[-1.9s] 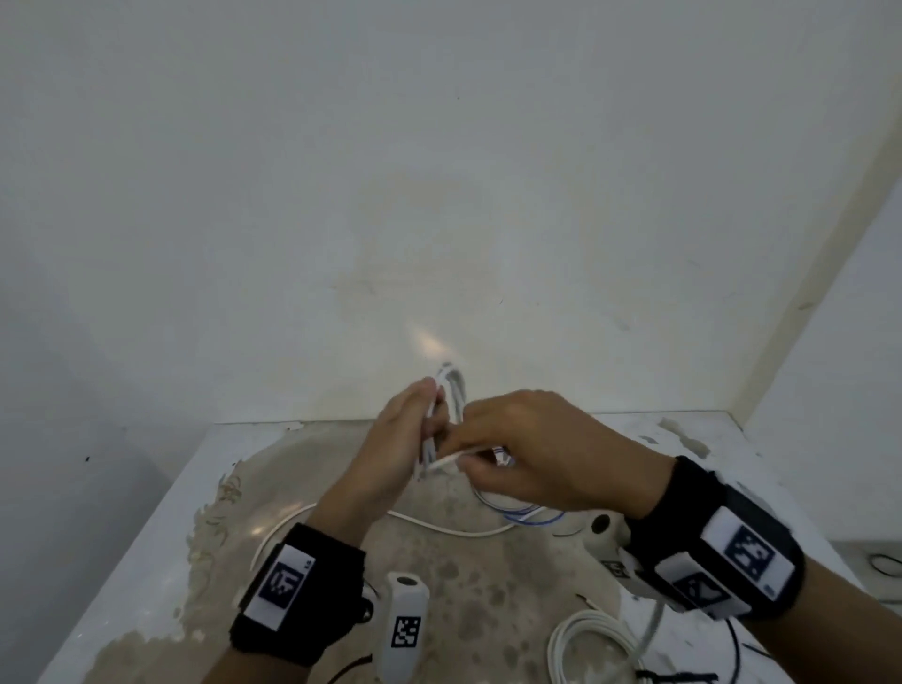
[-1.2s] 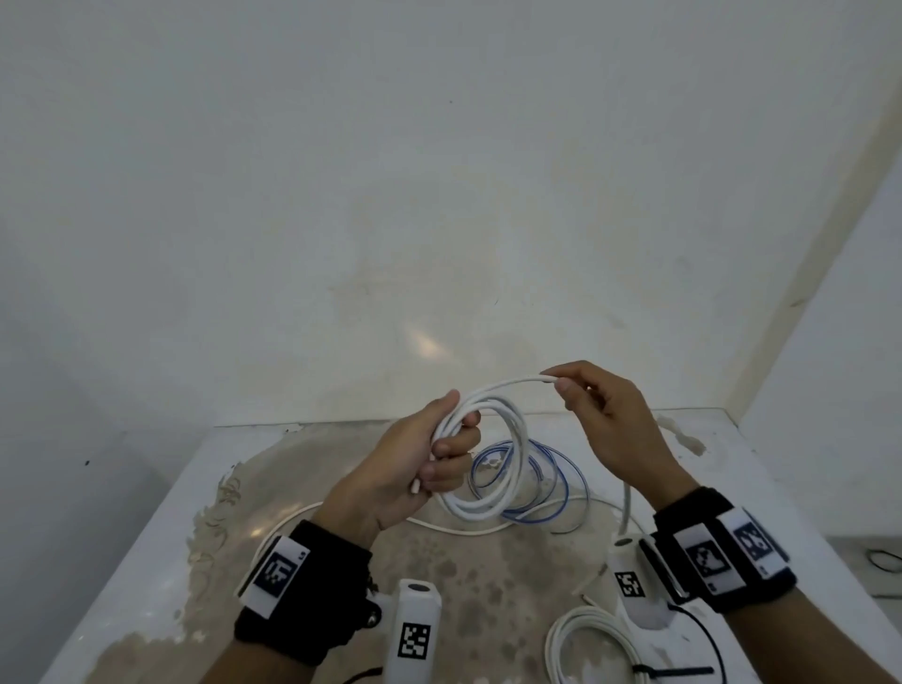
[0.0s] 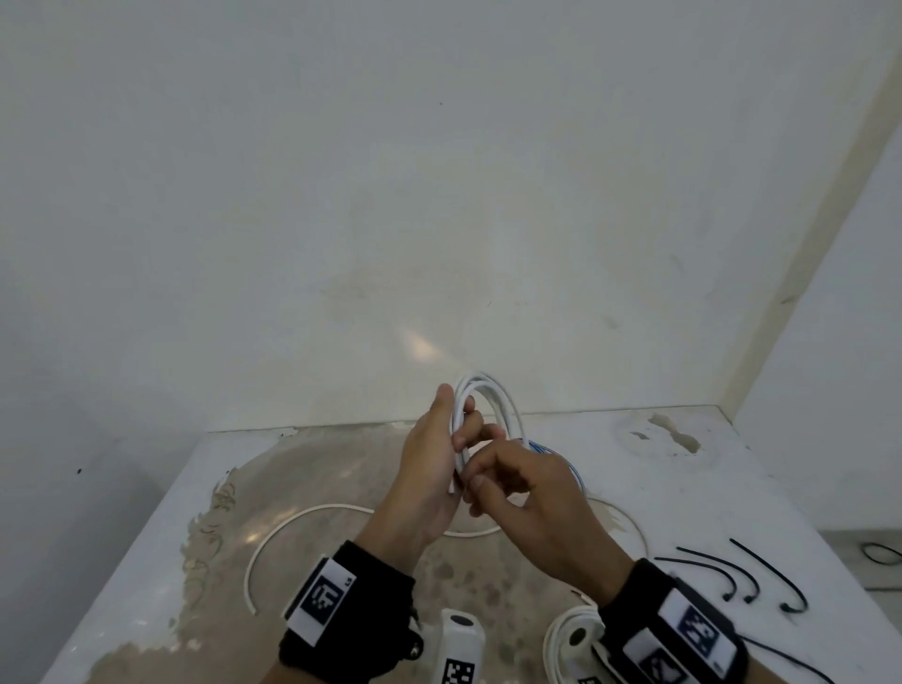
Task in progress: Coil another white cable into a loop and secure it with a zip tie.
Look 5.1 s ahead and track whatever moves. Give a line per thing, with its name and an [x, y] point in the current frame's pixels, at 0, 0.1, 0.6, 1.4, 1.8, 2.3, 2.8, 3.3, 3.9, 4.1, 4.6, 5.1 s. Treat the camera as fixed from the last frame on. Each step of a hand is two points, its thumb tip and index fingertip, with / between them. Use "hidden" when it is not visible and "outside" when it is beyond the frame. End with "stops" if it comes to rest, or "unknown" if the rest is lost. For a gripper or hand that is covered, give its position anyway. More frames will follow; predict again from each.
white cable: [486, 420] [473, 422] [482, 444] [445, 396] [479, 417] [531, 457] [655, 569] [675, 623] [630, 584] [628, 573] [640, 584] [630, 575]
left hand: [441, 385]/[471, 418] [430, 386]/[464, 410] [446, 378]/[460, 410] [393, 349]/[417, 366] [450, 371]/[481, 412] [519, 388]/[526, 435] [634, 478]/[634, 535] [640, 507]/[648, 562] [611, 485]/[624, 538] [611, 476]/[624, 529] [637, 490]/[638, 547] [624, 502]/[625, 541]
right hand: [475, 483]/[464, 485] [481, 505]/[460, 488] [540, 432]/[554, 358] [503, 493]/[482, 497] [481, 474]/[492, 500] [559, 483]/[571, 457] [672, 495]/[668, 514] [652, 554]/[645, 527] [637, 508]/[646, 514] [650, 500]/[655, 511] [666, 520]/[675, 532] [834, 654]/[813, 634]

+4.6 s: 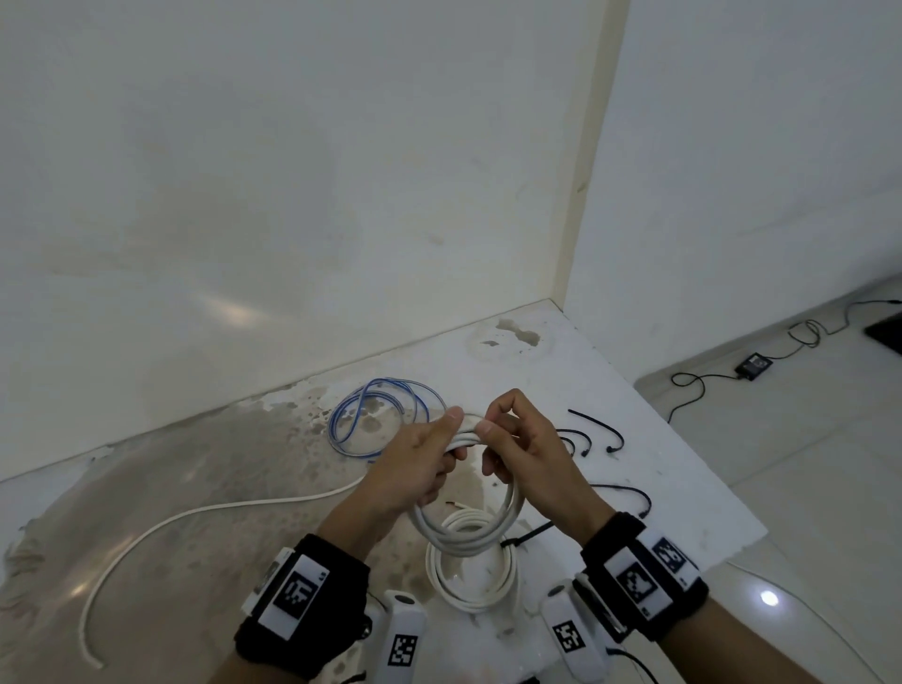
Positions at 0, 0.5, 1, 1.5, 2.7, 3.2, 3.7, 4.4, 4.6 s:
white cable: [467, 489] [465, 481] [487, 493] [452, 441] [392, 464] [382, 457] stops
black zip tie: [626, 488] [626, 488] [624, 477] [505, 457] [367, 381] [362, 380] [382, 385] stops
left hand: [453, 404]/[462, 456] [450, 417]/[457, 452] [465, 427]/[474, 464] [420, 377]/[440, 417] [364, 387]/[390, 398] [360, 382]/[384, 367] [359, 377]/[380, 360] [349, 384]/[374, 379] [349, 385]/[374, 380]
right hand: [482, 423]/[491, 431] [635, 476]/[621, 467] [654, 514]/[649, 508] [544, 448]/[539, 455] [392, 392]/[385, 384] [388, 384]/[382, 355] [393, 384]/[374, 367] [394, 394]/[385, 372] [392, 393]/[384, 373]

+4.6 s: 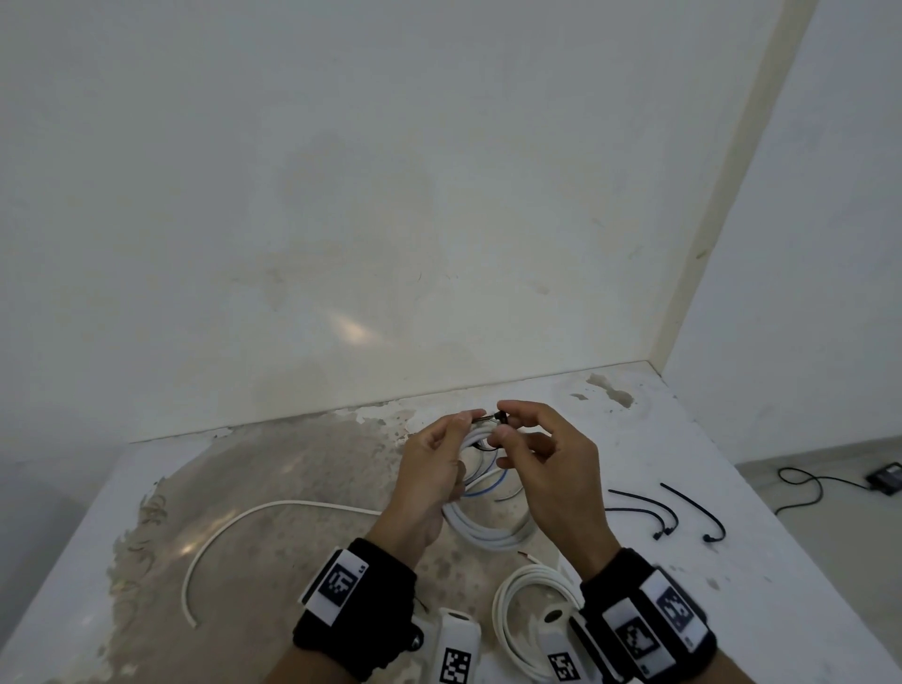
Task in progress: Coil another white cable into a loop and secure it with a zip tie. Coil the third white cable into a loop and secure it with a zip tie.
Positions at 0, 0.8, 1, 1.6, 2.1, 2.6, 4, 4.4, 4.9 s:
white cable: [489, 491] [483, 507] [483, 515] [488, 520] [488, 528] [502, 531] [498, 567] [438, 625] [446, 648]
black zip tie: [493, 423] [487, 443] [487, 454] [495, 458] [501, 441] [499, 435] [439, 541] [326, 642] [339, 678]
left hand: [462, 416]/[484, 415] [473, 424]/[497, 433] [474, 429]/[495, 440] [495, 440]/[512, 447] [501, 451]/[503, 464] [498, 444]/[503, 464] [478, 533]/[467, 506] [413, 591]/[406, 600] [418, 632]/[413, 605]
right hand: [502, 431]/[498, 411] [493, 445]/[487, 428] [498, 444]/[488, 431] [504, 435]/[499, 438] [509, 404]/[507, 406] [504, 407]/[497, 406] [488, 529]/[487, 542] [508, 533]/[503, 531] [591, 548]/[578, 538]

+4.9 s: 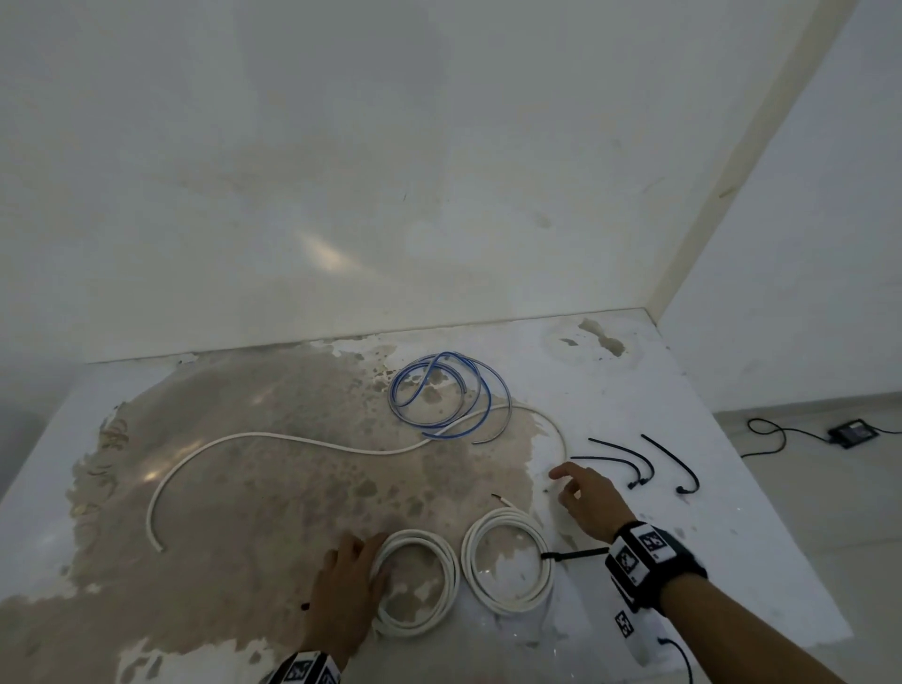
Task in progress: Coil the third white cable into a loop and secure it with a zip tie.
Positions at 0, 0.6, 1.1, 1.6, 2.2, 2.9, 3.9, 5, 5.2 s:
white cable: [355, 450] [356, 440] [337, 456] [301, 489] [348, 438] [325, 441] [424, 416] [457, 442] [462, 438]
black zip tie: [306, 606] hidden hidden [340, 603] stops
left hand: [386, 566]/[383, 540] [423, 510]/[418, 491] [438, 418]/[451, 451] [203, 375]/[245, 394] [261, 389]/[299, 405] [294, 358]/[307, 347] [401, 366]/[415, 394] [427, 391]/[417, 418] [426, 393]/[447, 412]
right hand: [566, 495]/[554, 484] [484, 454]/[487, 454] [449, 391]/[447, 405] [401, 500]/[417, 502] [433, 354]/[455, 370] [420, 513]/[427, 545] [408, 440]/[393, 422] [506, 411]/[487, 382] [510, 405]/[489, 375]

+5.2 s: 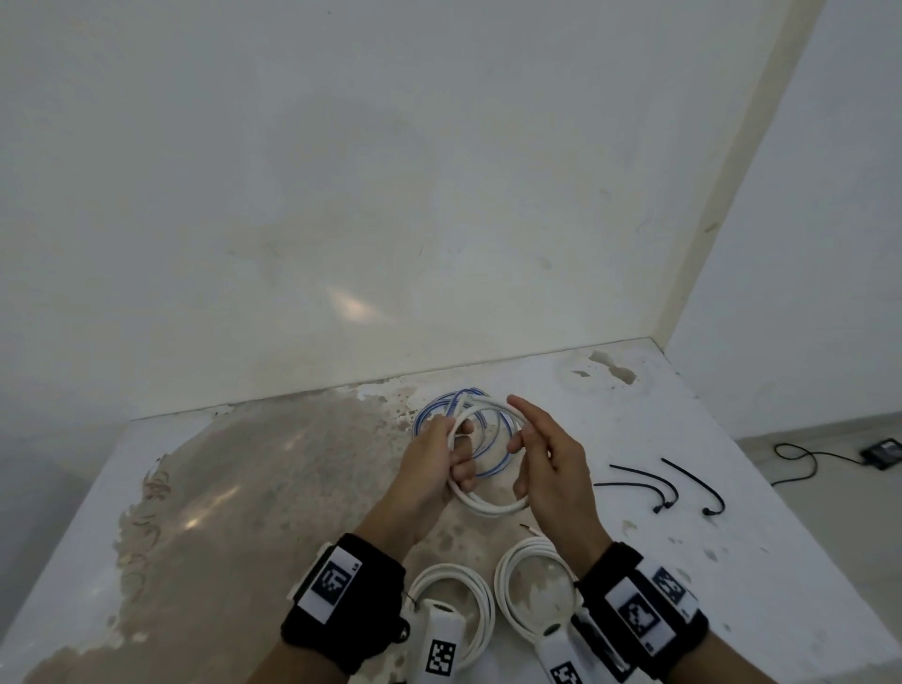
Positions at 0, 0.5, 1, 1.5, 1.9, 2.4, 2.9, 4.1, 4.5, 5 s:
white cable: [490, 457] [520, 496] [538, 477] [535, 472] [529, 460] [498, 461] [505, 465] [508, 493] [506, 500] [498, 504]
black zip tie: [636, 484] [636, 484] [636, 484] [636, 453] [640, 466] [584, 450] [511, 417] [520, 423] [523, 418] [516, 428]
black zip tie: [651, 475] [651, 475] [651, 475] [629, 450] [642, 462] [647, 466] [655, 473] stops
left hand: [454, 421]/[474, 436] [499, 431]/[508, 460] [512, 431]/[517, 447] [508, 424]/[528, 443] [502, 413]/[517, 433] [475, 413]/[490, 436] [481, 409]/[500, 438] [496, 422]/[523, 424] [499, 425]/[530, 434] [493, 432]/[521, 440]
right hand: [530, 427]/[510, 400] [548, 458]/[525, 431] [688, 509]/[663, 492] [655, 502]/[649, 494] [659, 492]/[653, 493] [608, 434]/[603, 459] [531, 429]/[521, 444] [532, 427]/[525, 404] [533, 425]/[531, 405] [525, 432]/[520, 413]

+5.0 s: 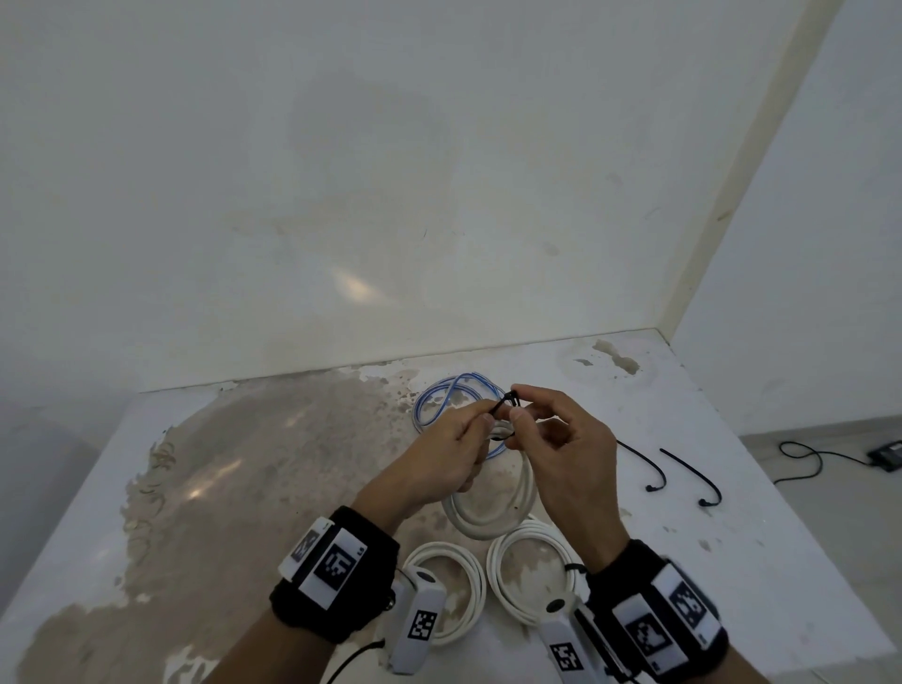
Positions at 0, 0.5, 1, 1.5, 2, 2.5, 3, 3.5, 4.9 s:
white cable: [489, 482] [488, 495] [502, 498] [508, 510] [501, 508] [504, 524] [498, 524] [510, 509] [296, 640]
black zip tie: [507, 406] [503, 431] [509, 431] [511, 425] [508, 418] [510, 427] [510, 423] [512, 404] [296, 566]
left hand: [487, 412]/[515, 421] [491, 423]/[511, 445] [495, 425]/[518, 437] [507, 435]/[513, 445] [501, 418]/[522, 443] [508, 428]/[516, 451] [512, 439]/[510, 463] [514, 420]/[522, 451] [274, 594]/[292, 607]
right hand: [519, 412]/[515, 394] [507, 426]/[506, 420] [516, 410]/[511, 408] [509, 393]/[511, 397] [513, 384]/[517, 392] [505, 394]/[511, 400] [512, 379]/[521, 390] [509, 390]/[510, 409] [524, 497]/[513, 502]

